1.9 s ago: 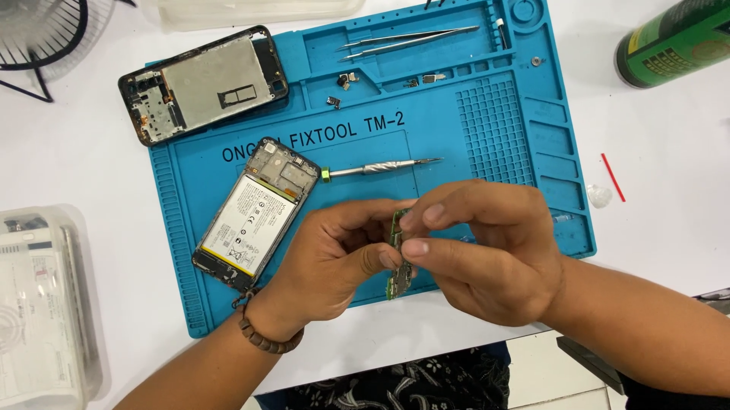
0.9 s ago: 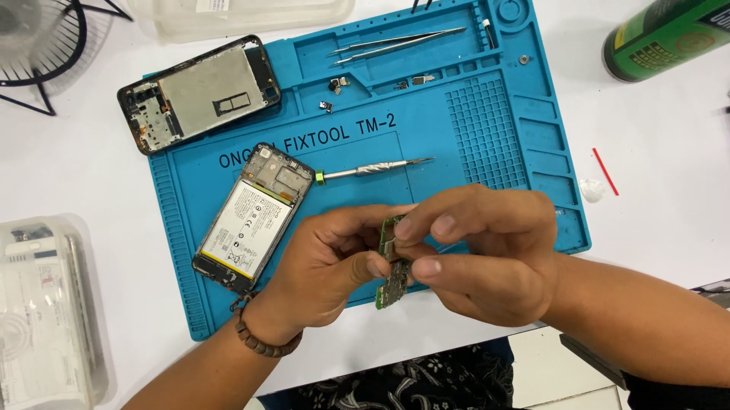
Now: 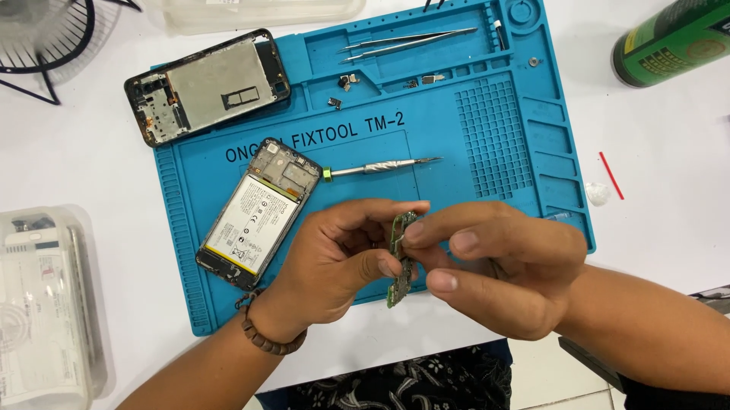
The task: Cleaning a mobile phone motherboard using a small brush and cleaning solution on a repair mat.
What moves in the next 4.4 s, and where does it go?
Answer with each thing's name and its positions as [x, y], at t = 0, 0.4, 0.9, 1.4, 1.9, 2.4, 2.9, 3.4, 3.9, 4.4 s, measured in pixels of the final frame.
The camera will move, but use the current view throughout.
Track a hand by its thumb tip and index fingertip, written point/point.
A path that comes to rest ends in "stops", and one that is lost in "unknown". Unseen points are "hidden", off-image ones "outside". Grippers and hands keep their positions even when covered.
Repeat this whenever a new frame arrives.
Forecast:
green phone motherboard: [401, 259] [398, 255] [399, 255] [400, 257] [398, 254] [384, 254] [380, 256] [380, 245] [380, 229] [380, 234]
left hand: [397, 266]/[418, 209] [394, 258]/[414, 204] [392, 255]/[408, 206] [395, 253]/[414, 212] [408, 253]/[430, 224] [370, 236]/[407, 257] [367, 240]/[403, 258] [355, 224]/[414, 246] [383, 236]/[387, 210] [359, 225]/[389, 205]
right hand: [441, 280]/[465, 247] [426, 243]/[421, 252] [409, 243]/[412, 243] [421, 234]/[409, 235] [409, 241]/[410, 252] [433, 222]/[448, 203] [418, 230]/[406, 202] [420, 229]/[410, 192] [411, 226]/[404, 208] [410, 223]/[398, 201]

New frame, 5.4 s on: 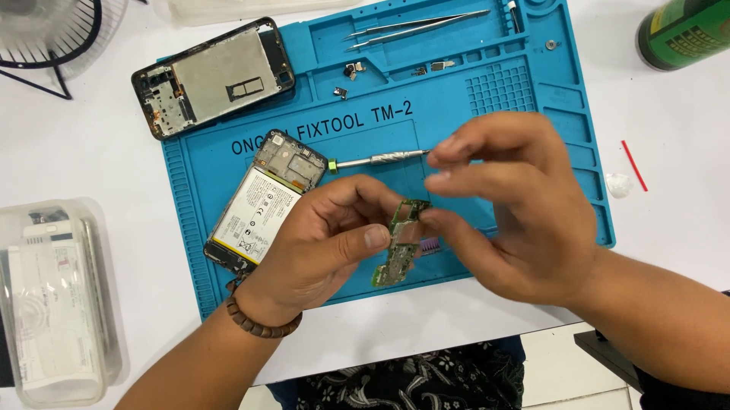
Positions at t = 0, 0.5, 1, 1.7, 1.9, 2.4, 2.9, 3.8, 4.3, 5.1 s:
green phone motherboard: [400, 243] [407, 223] [406, 228] [403, 227] [404, 227] [407, 228] [415, 233] [417, 234] [411, 231] [408, 222]
left hand: [383, 231]/[401, 211] [399, 247]/[394, 154] [396, 262]/[392, 224] [400, 265]/[394, 241] [399, 252]/[398, 245] [408, 256]/[406, 251] [418, 253]/[410, 247] [416, 255]/[416, 244] [408, 257]/[404, 233] [402, 252]/[403, 233]
right hand: [429, 209]/[438, 186] [433, 225]/[453, 230] [419, 242]/[448, 212] [421, 246]/[457, 227] [423, 243]/[453, 230] [424, 243]/[448, 233] [432, 245]/[450, 244] [431, 241]/[444, 240] [447, 238]/[460, 242] [422, 238]/[443, 225]

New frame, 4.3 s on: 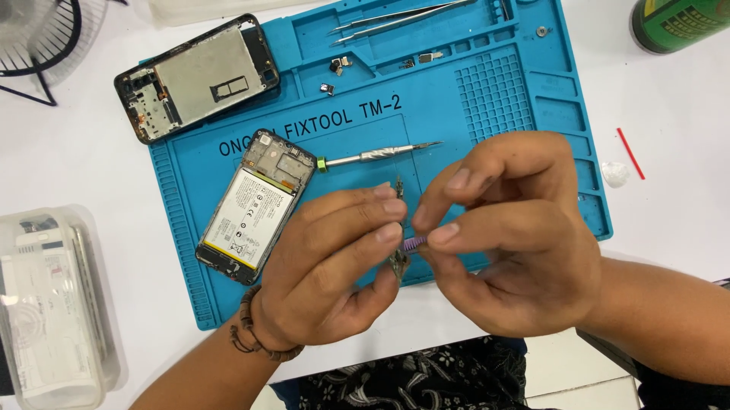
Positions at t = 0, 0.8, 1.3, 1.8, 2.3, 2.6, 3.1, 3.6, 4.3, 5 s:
green phone motherboard: [399, 230] [396, 221] [401, 223] [408, 229] [407, 231] [408, 233] [399, 236] [389, 251] [389, 244] [395, 244]
tiny dark phone component: [423, 243] hidden hidden hidden hidden hidden [441, 246] hidden hidden hidden
left hand: [397, 257]/[390, 234] [392, 251]/[390, 233] [394, 253]/[397, 235] [407, 262]/[402, 233] [408, 261]/[404, 233] [406, 266]/[403, 232] [397, 275]/[392, 221] [365, 241]/[400, 187] [381, 233]/[409, 190] [385, 234]/[416, 193]
right hand: [436, 237]/[448, 242] [411, 238]/[430, 224] [416, 234]/[431, 227] [426, 236]/[425, 243] [424, 236]/[422, 249] [423, 238]/[418, 246] [449, 247]/[472, 251] [408, 234]/[405, 228] [411, 235]/[404, 234] [403, 272]/[422, 239]

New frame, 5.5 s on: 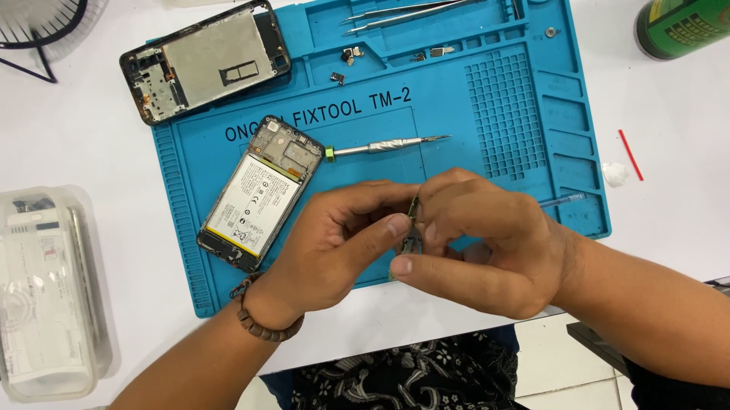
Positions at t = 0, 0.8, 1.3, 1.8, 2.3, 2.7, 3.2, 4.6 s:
green phone motherboard: [411, 235] [410, 236] [405, 239] [395, 229] [397, 230] [400, 228] [399, 227] [411, 236]
left hand: [403, 221]/[432, 193] [403, 221]/[434, 198] [399, 219]/[431, 196] [388, 209]/[423, 183] [390, 212]/[420, 182] [393, 214]/[423, 187] [391, 209]/[424, 180] [406, 222]/[436, 197]
right hand: [413, 261]/[398, 271] [417, 265]/[391, 274] [414, 264]/[406, 269] [421, 214]/[405, 205] [415, 216]/[410, 203] [412, 208]/[419, 199] [419, 234]/[430, 230] [416, 270]/[407, 262]

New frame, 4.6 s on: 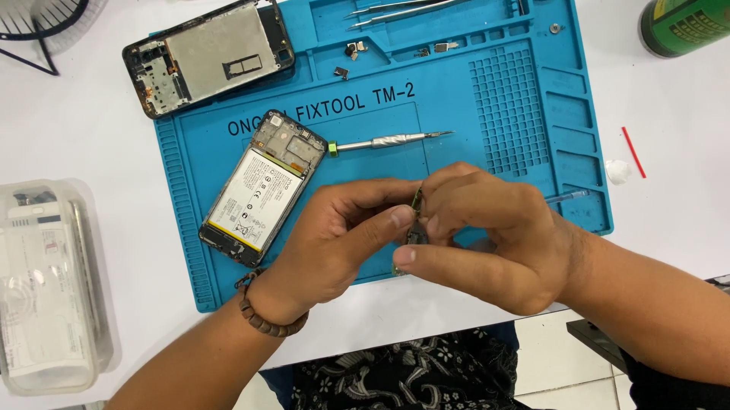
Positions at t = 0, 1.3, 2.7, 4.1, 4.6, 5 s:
green phone motherboard: [413, 230] [392, 231] [396, 230] [406, 231] stops
left hand: [408, 216]/[438, 191] [377, 211]/[424, 182] [393, 209]/[425, 181] [403, 211]/[436, 193] stops
right hand: [418, 264]/[409, 256] [471, 180]/[485, 213] [422, 237]/[421, 241] [410, 271]/[424, 264] [414, 261]/[407, 267] [418, 263]/[408, 269]

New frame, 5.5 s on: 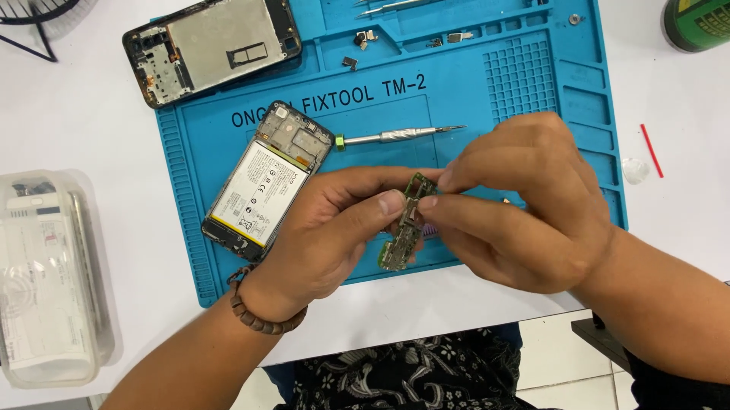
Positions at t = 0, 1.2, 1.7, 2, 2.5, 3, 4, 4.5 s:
right hand: [428, 205]/[432, 205] [427, 210]/[436, 197] [429, 212]/[435, 202] [430, 215]/[436, 202] [434, 219]/[438, 206] [439, 217]/[437, 209] stops

